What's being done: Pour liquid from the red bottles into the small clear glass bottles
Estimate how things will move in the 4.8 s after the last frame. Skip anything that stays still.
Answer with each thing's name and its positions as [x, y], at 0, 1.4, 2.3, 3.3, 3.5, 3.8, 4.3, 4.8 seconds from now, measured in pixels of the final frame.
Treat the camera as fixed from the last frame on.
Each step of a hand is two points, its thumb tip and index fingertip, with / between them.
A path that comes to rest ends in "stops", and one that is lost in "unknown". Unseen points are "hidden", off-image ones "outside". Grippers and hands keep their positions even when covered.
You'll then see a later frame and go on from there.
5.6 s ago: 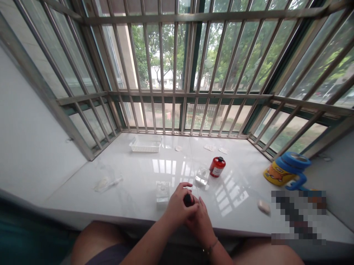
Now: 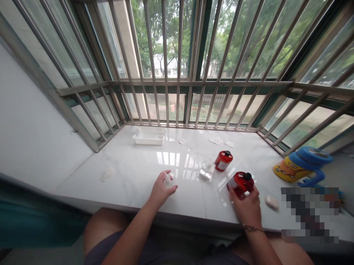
red bottle with white label: [223, 161] [223, 161] [223, 161] [223, 161] [214, 161] [182, 160] [171, 162] [171, 162]
small clear square glass bottle: [168, 183] [169, 184] [169, 186] [169, 185] [169, 185] [169, 184] [192, 179] [213, 164]
small clear square glass bottle: [207, 172] [207, 172] [206, 172] [158, 168] stops
white pump top with tube: [168, 179] [168, 180] [168, 182] [167, 180] [167, 180] [168, 180] [193, 175] [216, 157]
white pump top with tube: [209, 166] [209, 166] [209, 167] [157, 163] stops
black bottle cap: [227, 153] [227, 153] [227, 153] [198, 153] [192, 152] [183, 152] [171, 155] [171, 155]
left hand: [175, 187]/[171, 181] [175, 186]/[171, 176] [177, 190]/[171, 185] [175, 187]/[171, 183] [174, 188]/[171, 183] [175, 187]/[171, 183] [201, 185]/[194, 179] [221, 177]/[211, 161]
right hand: [229, 187]/[251, 183] [230, 188]/[250, 184] [204, 175]/[212, 165] [212, 148]/[218, 145] [211, 153]/[217, 147] [183, 163]/[187, 147] [231, 174]/[235, 166] [233, 174]/[232, 168]

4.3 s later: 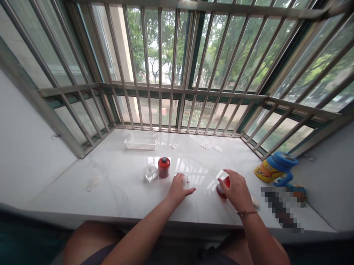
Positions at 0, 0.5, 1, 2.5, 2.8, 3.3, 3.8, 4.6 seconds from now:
red bottle with white label: [224, 187] [225, 184] [222, 166] [226, 165] stops
small clear square glass bottle: [185, 184] [205, 168] stops
white pump top with tube: [186, 180] [207, 162] stops
small white tissue pad: [93, 184] [93, 184] [93, 184] [93, 184] [95, 183] [105, 178] [115, 182] [106, 191]
left hand: [193, 190]/[187, 184] [212, 181]/[202, 165] [176, 223]/[177, 224] [121, 182]/[121, 180] [96, 185]/[96, 188] [101, 178]/[99, 179] [112, 177]/[114, 177] [102, 187]/[99, 185]
right hand: [221, 178]/[224, 170] [222, 177]/[221, 171] [218, 158]/[219, 156] [210, 201]/[212, 200] stops

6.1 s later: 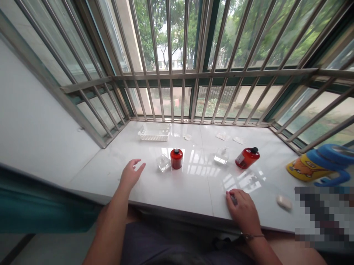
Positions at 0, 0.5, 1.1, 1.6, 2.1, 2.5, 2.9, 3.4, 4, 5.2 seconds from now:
red bottle with white label: [176, 159] [177, 159] [218, 187] [218, 187] [218, 187] [212, 183] [205, 182] [202, 183] [200, 181] [200, 181]
small clear square glass bottle: [163, 164] [163, 164] [163, 164] [163, 160] [174, 178] [175, 183] [181, 180] stops
white pump top with tube: [163, 159] [163, 159] [163, 159] [163, 157] [175, 175] [174, 178] [180, 176] stops
black bottle cap: [176, 151] [178, 151] [223, 181] [223, 181] [223, 181] [214, 174] [208, 177] [205, 175] stops
left hand: [145, 165]/[141, 161] [183, 152]/[184, 148] [212, 182]/[208, 160] [170, 162]/[163, 154] [179, 184]/[179, 171] [180, 178]/[181, 176] [188, 175]/[185, 178] [185, 175]/[185, 176] [185, 174]/[184, 176] [184, 177]/[181, 173]
right hand: [227, 194]/[229, 195] [227, 193]/[229, 196] [227, 193]/[229, 196] [227, 193]/[229, 196] [231, 195]/[230, 193] [207, 180]/[214, 170] [198, 183]/[206, 173] [201, 175]/[203, 173] stops

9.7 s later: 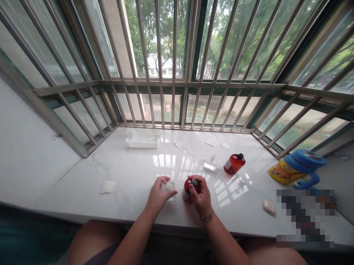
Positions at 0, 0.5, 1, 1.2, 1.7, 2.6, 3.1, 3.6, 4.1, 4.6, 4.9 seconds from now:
white pump top with tube: [169, 185] [169, 184] [171, 181] [169, 177] [151, 181] [111, 185] stops
black bottle cap: [194, 182] [194, 182] [194, 183] [194, 182] [194, 183] [194, 183] [194, 183] [193, 181] [184, 196] [189, 221] [220, 192]
left hand: [176, 191]/[167, 185] [177, 189]/[170, 179] [174, 183]/[170, 181] [172, 181]/[170, 177] [152, 182]/[153, 176] [135, 185]/[136, 173] [188, 188]/[194, 177] [197, 183]/[193, 181] [183, 189]/[186, 194] [187, 211]/[196, 221] [176, 202]/[171, 193]
right hand: [192, 185]/[192, 180] [191, 185]/[192, 180] [191, 185]/[191, 180] [191, 185]/[191, 180] [192, 185]/[192, 180] [192, 186]/[191, 180] [188, 187]/[196, 181] [188, 187]/[195, 180] [185, 190]/[195, 179] [188, 223]/[183, 214] [217, 194]/[218, 189]

